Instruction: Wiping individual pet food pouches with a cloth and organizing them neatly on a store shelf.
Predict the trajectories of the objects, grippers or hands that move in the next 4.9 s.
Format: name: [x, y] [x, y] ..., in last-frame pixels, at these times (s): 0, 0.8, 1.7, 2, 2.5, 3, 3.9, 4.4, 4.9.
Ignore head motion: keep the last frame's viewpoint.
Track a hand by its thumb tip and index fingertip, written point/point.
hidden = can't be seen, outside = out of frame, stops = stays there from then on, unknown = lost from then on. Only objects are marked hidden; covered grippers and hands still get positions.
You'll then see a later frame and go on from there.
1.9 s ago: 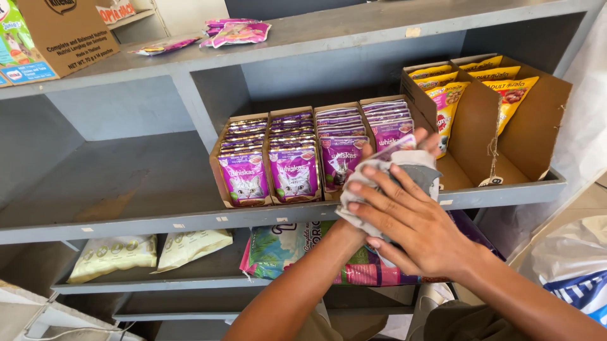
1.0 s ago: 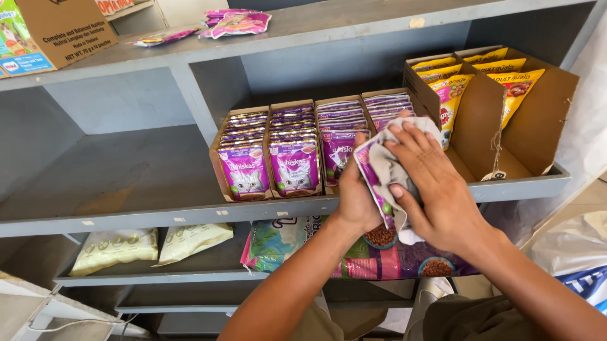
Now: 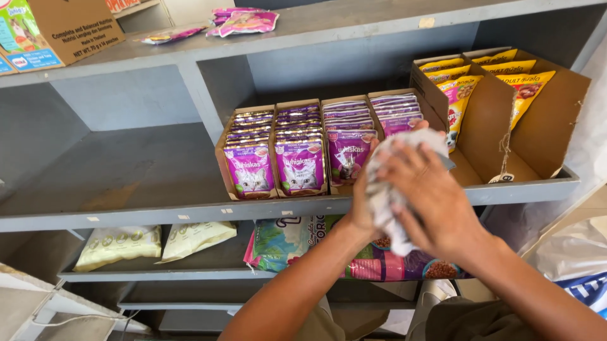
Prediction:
grey and white cloth: [398, 180] [435, 210] [419, 179] [419, 175] [409, 182] [416, 170] [416, 170] [414, 176] [429, 162]
purple Whiskas Junior pouch: [382, 154] [377, 152] [400, 147] [395, 147] [396, 153] [381, 169] [386, 177] [400, 153] [390, 185]
left hand: [382, 158]/[416, 136] [364, 142]/[384, 98] [369, 155]/[415, 138] [370, 159]/[409, 152] [368, 157]/[406, 151] [372, 158]/[409, 146] [370, 160]/[410, 147] [366, 155]/[408, 149] [377, 153]/[422, 145]
right hand: [395, 204]/[383, 171] [423, 175]/[415, 176] [379, 233]/[370, 187] [385, 211]/[375, 179] [382, 227]/[368, 189] [398, 195]/[396, 154] [403, 200]/[399, 156] [396, 211]/[380, 183] [417, 187]/[409, 149]

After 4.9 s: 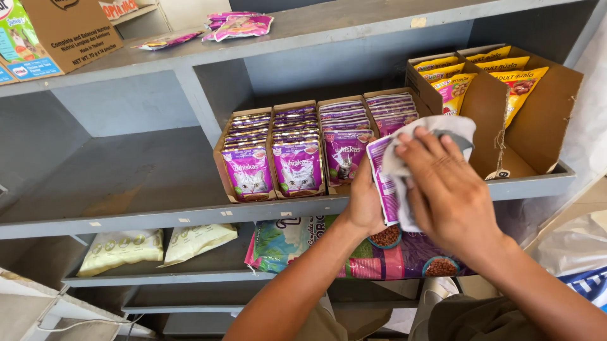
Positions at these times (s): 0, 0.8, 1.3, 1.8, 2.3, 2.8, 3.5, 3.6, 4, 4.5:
grey and white cloth: [425, 156] [406, 176] [423, 162] [393, 189] [396, 185] [401, 179] [426, 178] [419, 181] [406, 200] [445, 199]
purple Whiskas Junior pouch: [387, 180] [402, 145] [383, 176] [359, 146] [346, 153] [350, 152] [397, 152] [411, 143] [411, 153] [432, 146]
left hand: [374, 148]/[418, 139] [377, 148]/[417, 144] [355, 145]/[413, 133] [301, 135]/[373, 93] [284, 141]/[354, 98] [288, 140]/[353, 98] [377, 148]/[430, 133] [374, 144]/[436, 133] [377, 154]/[427, 125] [395, 144]/[388, 90]
right hand: [413, 181]/[405, 144] [388, 215]/[369, 180] [403, 191]/[402, 138] [392, 221]/[375, 180] [392, 219]/[385, 177] [403, 210]/[387, 172] [415, 201]/[417, 145] [405, 212]/[403, 161] [391, 235]/[381, 190] [437, 190]/[437, 169]

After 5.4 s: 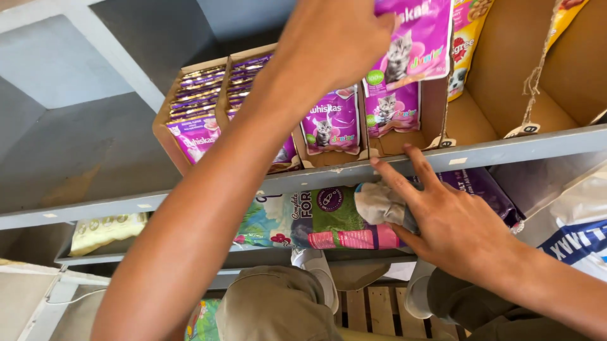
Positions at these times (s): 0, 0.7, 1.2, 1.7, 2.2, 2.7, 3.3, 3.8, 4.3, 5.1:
grey and white cloth: [381, 205] [385, 206] [386, 206] [388, 207] [390, 195] [420, 180] [426, 177] [502, 108] [513, 77] [376, 151]
purple Whiskas Junior pouch: hidden [448, 105] [476, 102] [457, 94] [380, 134] stops
purple Whiskas Junior pouch: outside outside outside outside outside outside outside [479, 2] [410, 117] [384, 86]
left hand: [386, 24]/[376, 20] [371, 93]/[376, 89] [396, 98]/[411, 50] [389, 101]/[407, 36] [388, 50]/[386, 32] outside outside [441, 18]/outside [400, 117]/[420, 101] [343, 98]/[417, 74]
right hand: [401, 227]/[381, 159] [406, 229]/[389, 164] [410, 228]/[400, 167] [410, 229]/[398, 166] [409, 215]/[387, 154] [416, 201]/[403, 152] [425, 203]/[404, 146] [531, 84]/[507, 84] [472, 91]/[479, 78] [347, 240]/[336, 163]

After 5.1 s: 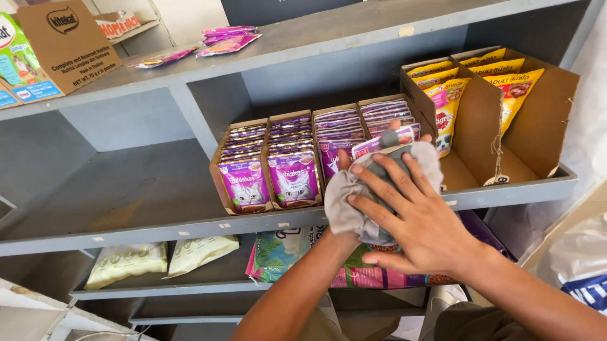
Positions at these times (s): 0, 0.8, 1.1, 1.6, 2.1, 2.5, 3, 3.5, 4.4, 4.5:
grey and white cloth: [379, 189] [385, 187] [388, 188] [389, 190] [394, 184] [387, 202] [385, 196] [379, 201] [387, 193] [392, 186]
purple Whiskas Junior pouch: [384, 147] hidden hidden [379, 157] [378, 155] [377, 164] [371, 164] [406, 151] [379, 148] [381, 143]
left hand: [356, 153]/[407, 141] [375, 151]/[418, 132] [348, 168]/[398, 160] [353, 153]/[411, 128] [357, 153]/[403, 152] [361, 152]/[425, 138] [359, 153]/[426, 139] [368, 151]/[436, 131] [356, 167]/[397, 155] [363, 162]/[401, 149]
right hand: [358, 257]/[351, 197] [377, 215]/[370, 166] [381, 213]/[372, 178] [378, 225]/[370, 189] [384, 212]/[385, 163] [370, 239]/[366, 192] [375, 223]/[369, 178] [369, 238]/[354, 198] [383, 205]/[386, 161] [385, 197]/[391, 157]

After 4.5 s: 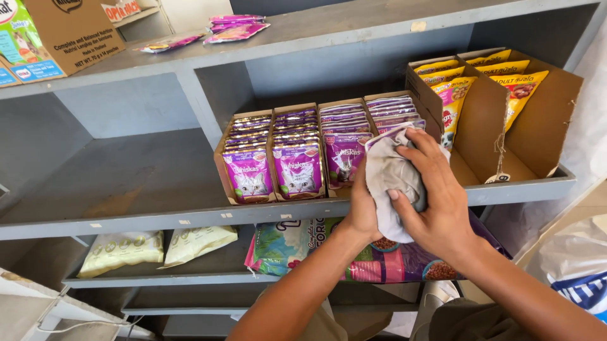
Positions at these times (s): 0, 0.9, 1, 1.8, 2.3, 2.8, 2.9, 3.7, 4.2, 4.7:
grey and white cloth: [398, 182] [397, 184] [390, 194] [391, 198] [400, 184] [383, 205] [394, 186] [377, 210] [386, 191] [385, 200]
purple Whiskas Junior pouch: [384, 140] [386, 152] [392, 152] [396, 151] [374, 149] [369, 155] [373, 156] [381, 157] [383, 145] [380, 155]
left hand: [368, 157]/[405, 146] [369, 160]/[412, 158] [369, 156]/[428, 143] [391, 150]/[434, 138] [367, 165]/[403, 153] [336, 154]/[375, 149] [354, 156]/[394, 144] [357, 158]/[419, 134] [356, 151]/[403, 135] [342, 152]/[428, 137]
right hand: [391, 193]/[399, 152] [388, 219]/[380, 180] [378, 230]/[367, 195] [377, 230]/[367, 195] [393, 201]/[397, 151] [381, 225]/[376, 182] [393, 205]/[394, 158] [369, 239]/[358, 198] [389, 209]/[384, 160] [375, 233]/[368, 184]

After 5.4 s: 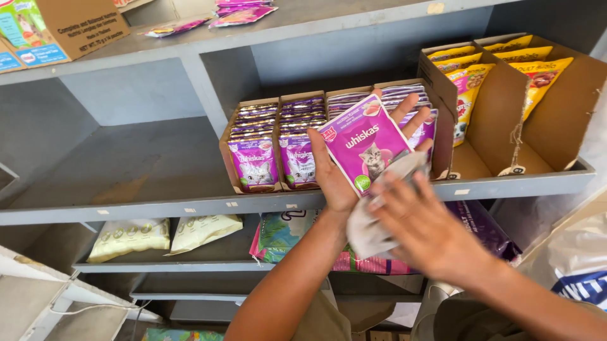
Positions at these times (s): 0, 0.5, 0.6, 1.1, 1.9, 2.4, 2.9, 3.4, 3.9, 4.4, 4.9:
grey and white cloth: [384, 207] [399, 191] [387, 209] [395, 197] [396, 213] [402, 200] [420, 174] [421, 167] [420, 171] [393, 193] [396, 197]
purple Whiskas Junior pouch: [366, 147] [359, 151] [359, 152] [359, 150] [355, 152] [386, 160] [408, 193] [396, 162] [384, 179] [375, 155] [364, 156]
left hand: [310, 130]/[379, 90] [298, 137]/[368, 93] [300, 139]/[369, 99] [299, 136]/[366, 92] [293, 134]/[358, 96] [346, 127]/[429, 131] [393, 143]/[444, 155] [383, 152]/[423, 155] [371, 160]/[414, 140] [320, 137]/[390, 104] [302, 138]/[376, 94]
right hand: [390, 243]/[372, 202] [399, 226]/[395, 180] [389, 241]/[379, 200] [388, 234]/[385, 194] [413, 236]/[392, 186] [401, 244]/[380, 212] [433, 197]/[408, 155] [409, 220]/[390, 172] [419, 196]/[419, 133] [389, 231]/[382, 177] [402, 227]/[393, 177]

